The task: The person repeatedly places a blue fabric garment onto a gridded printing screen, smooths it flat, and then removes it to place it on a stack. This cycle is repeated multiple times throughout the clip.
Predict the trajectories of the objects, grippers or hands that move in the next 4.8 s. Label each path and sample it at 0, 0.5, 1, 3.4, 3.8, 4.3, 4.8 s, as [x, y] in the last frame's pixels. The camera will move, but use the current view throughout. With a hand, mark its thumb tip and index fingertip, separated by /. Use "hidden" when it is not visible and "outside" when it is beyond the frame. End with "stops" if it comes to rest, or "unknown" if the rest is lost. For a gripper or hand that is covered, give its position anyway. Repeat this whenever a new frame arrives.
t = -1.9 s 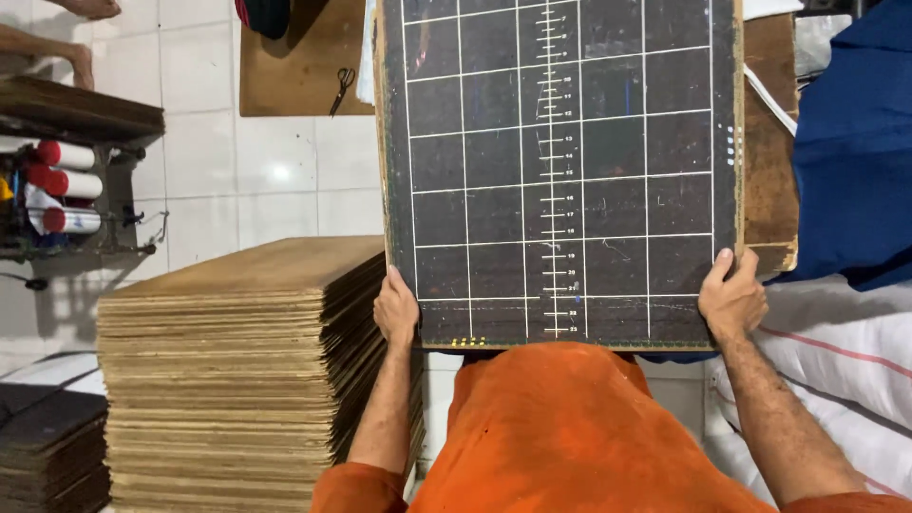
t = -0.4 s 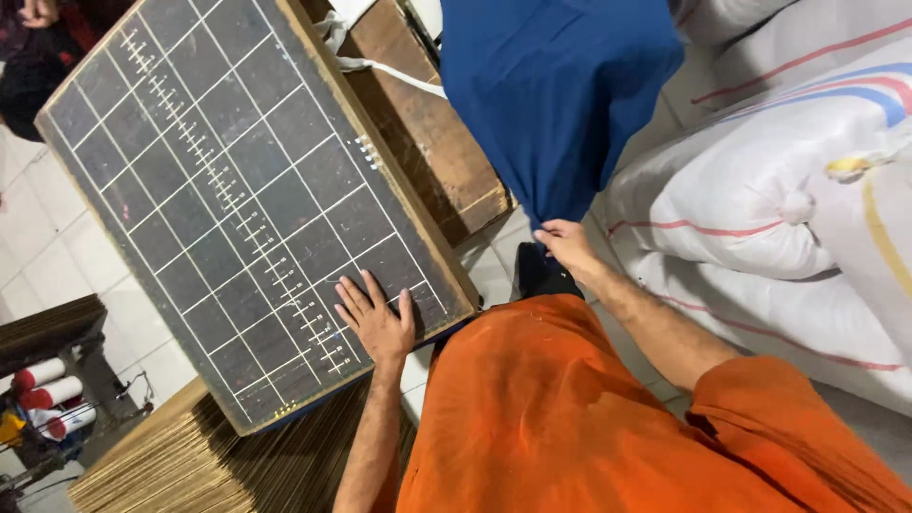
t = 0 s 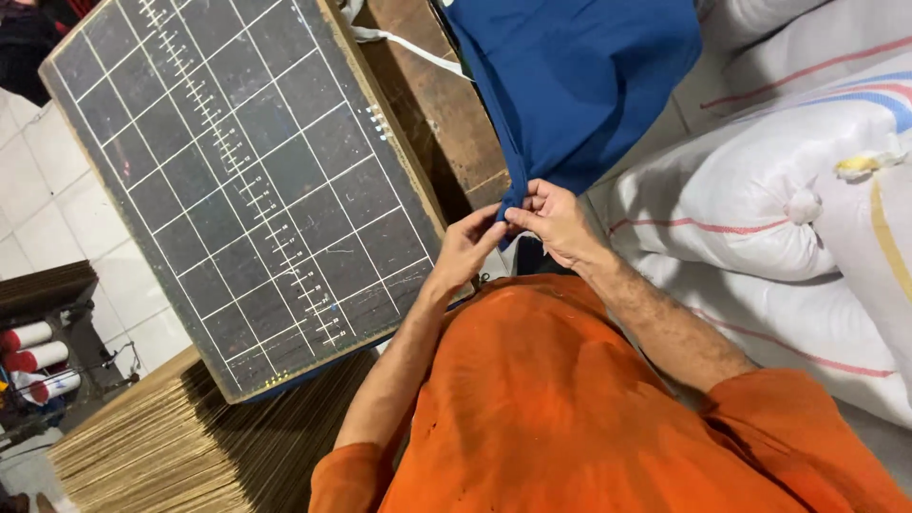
blue fabric garment: [577, 78] [574, 79] [567, 75] outside [153, 39] [188, 127] [206, 195]
left hand: [509, 228]/[506, 202] [520, 231]/[512, 226] [500, 195]/[516, 203] outside [115, 176]/[93, 153] [200, 294]/[184, 274] [221, 350]/[211, 334]
right hand: [507, 211]/[512, 195] [524, 185]/[530, 183] [507, 242]/[523, 238] unknown

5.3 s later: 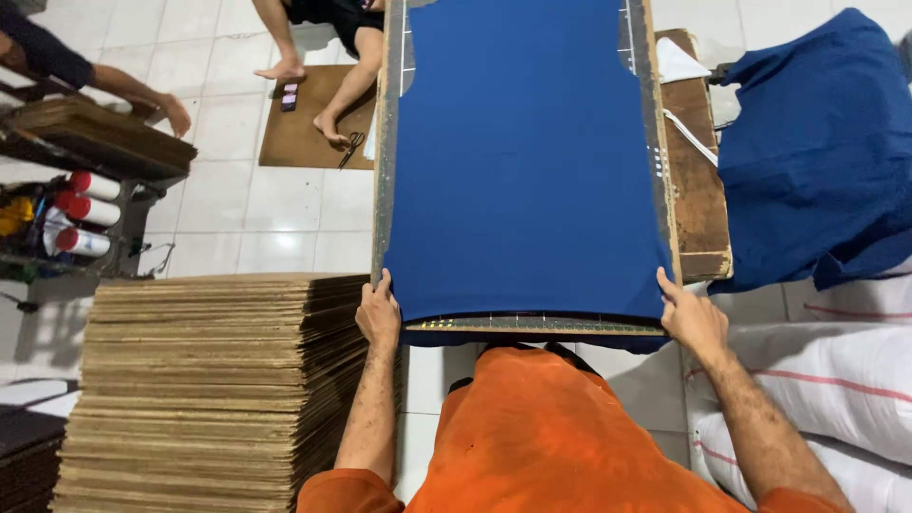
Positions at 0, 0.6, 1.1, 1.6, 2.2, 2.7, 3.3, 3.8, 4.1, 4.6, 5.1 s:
blue fabric garment: [523, 157] [521, 168] [521, 193] [523, 201] [522, 203] [523, 182] [530, 185] [530, 176] [528, 165] [533, 170] [531, 144]
left hand: [385, 292]/[387, 271] [376, 307]/[362, 288] [376, 322]/[356, 304] [376, 334]/[355, 315] [376, 339]/[354, 322] [451, 292]/[420, 271] [513, 306]/[507, 273] [459, 213]/[461, 199] [418, 128]/[412, 120] [418, 52]/[411, 56] [424, 42]/[413, 40]
right hand: [669, 301]/[656, 274] [666, 329]/[693, 301] [659, 346]/[694, 322] [655, 357]/[683, 341] [652, 366]/[679, 350] [636, 296]/[659, 266] [629, 215]/[647, 207] [635, 137]/[647, 141] [645, 122]/[654, 123] [628, 39]/[632, 42] [611, 24]/[621, 13]

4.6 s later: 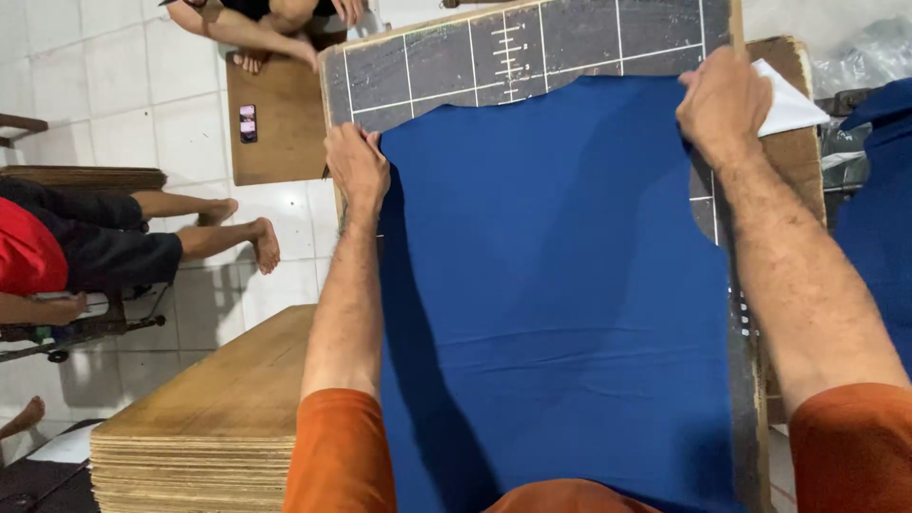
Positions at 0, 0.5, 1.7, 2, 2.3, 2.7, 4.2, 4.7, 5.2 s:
blue fabric garment: [553, 306] [548, 300] [546, 364] [543, 354] [539, 354] [533, 318] [537, 285] stops
left hand: [372, 132]/[364, 140] [376, 135]/[360, 133] [433, 499]/[417, 482] [389, 496]/[380, 496] [381, 500]/[365, 497] [390, 512]/[365, 506] outside outside/[653, 501] outside
right hand: [691, 79]/[698, 84] [667, 82]/[685, 68] [723, 488]/[756, 488] outside outside [733, 507]/[768, 506] outside outside/[802, 509] outside

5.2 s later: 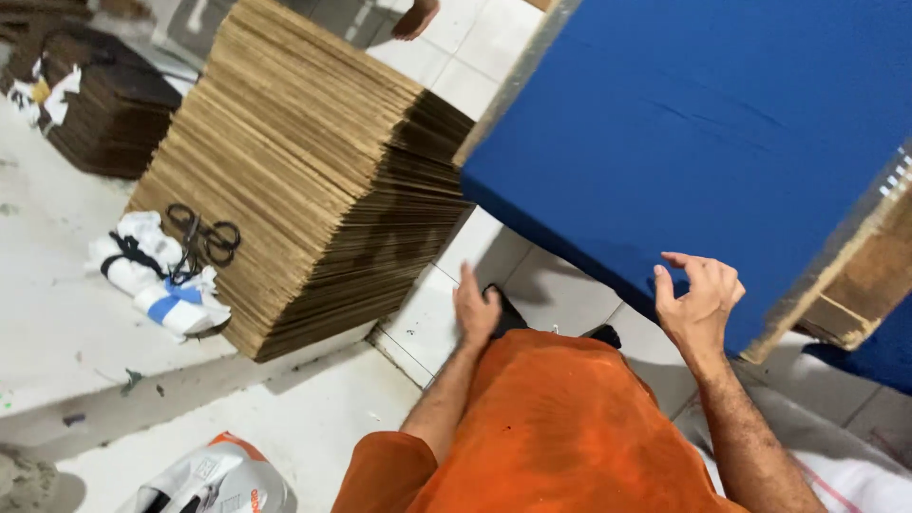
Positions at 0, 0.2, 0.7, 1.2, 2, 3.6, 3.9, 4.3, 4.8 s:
black gridded board with green writing: hidden hidden hidden hidden hidden hidden outside [501, 37] [734, 62]
left hand: [494, 290]/[470, 263] [428, 337]/[428, 327] [305, 247]/[283, 243] [315, 207]/[277, 217] [332, 213]/[277, 218] [375, 181]/[383, 157] [295, 139]/[358, 139] [315, 161]/[335, 179] [511, 55]/[504, 75]
right hand: [660, 271]/[665, 260] [607, 252]/[610, 239] [462, 162]/[462, 150] [395, 63]/[399, 63] [390, 63]/[399, 60] unknown

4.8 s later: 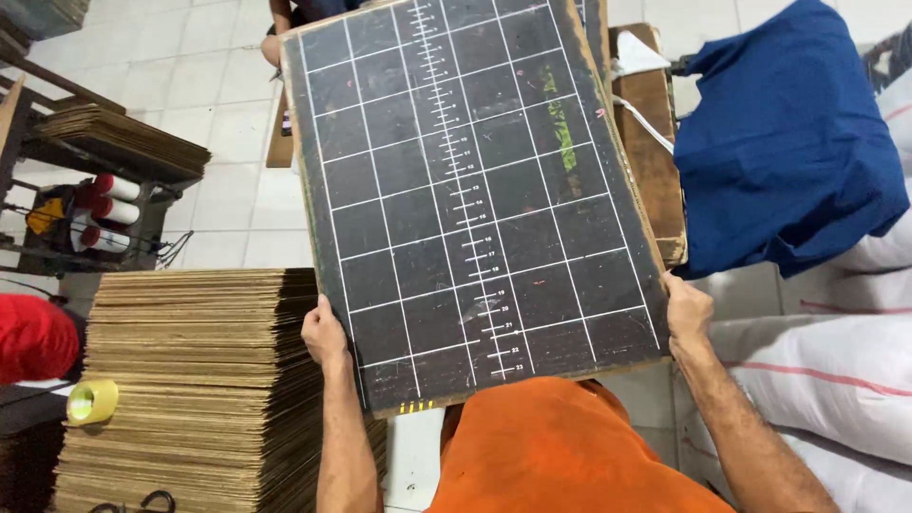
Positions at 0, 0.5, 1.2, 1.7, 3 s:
left hand: [317, 298]/[326, 309] [330, 297]/[322, 304] [345, 325]/[327, 313] [333, 339]/[344, 338] [651, 317]/[619, 283]
right hand: [664, 277]/[664, 282] [659, 269]/[661, 268] [652, 299]/[664, 269] [668, 290]/[662, 293] [794, 266]/[763, 258]

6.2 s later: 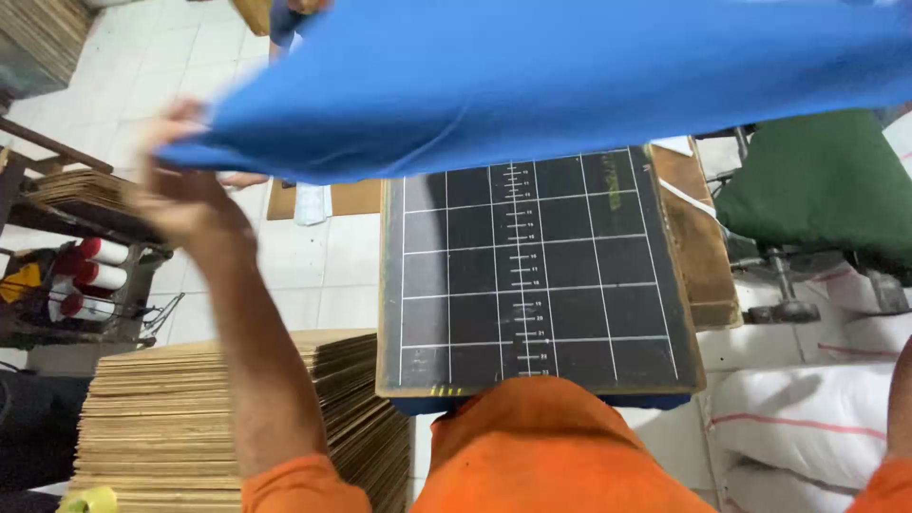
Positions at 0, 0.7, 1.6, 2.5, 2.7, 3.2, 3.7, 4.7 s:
blue fabric garment: [527, 71] [525, 71] [526, 166] [525, 210] [527, 214] [526, 235] [525, 254] [525, 253]
left hand: [219, 147]/[206, 137] [344, 76]/[348, 78] [397, 263]/[396, 241] [392, 356]/[393, 331] [392, 363]/[392, 337] [389, 396]/[390, 367] [390, 410]/[365, 391] [392, 415]/[365, 394]

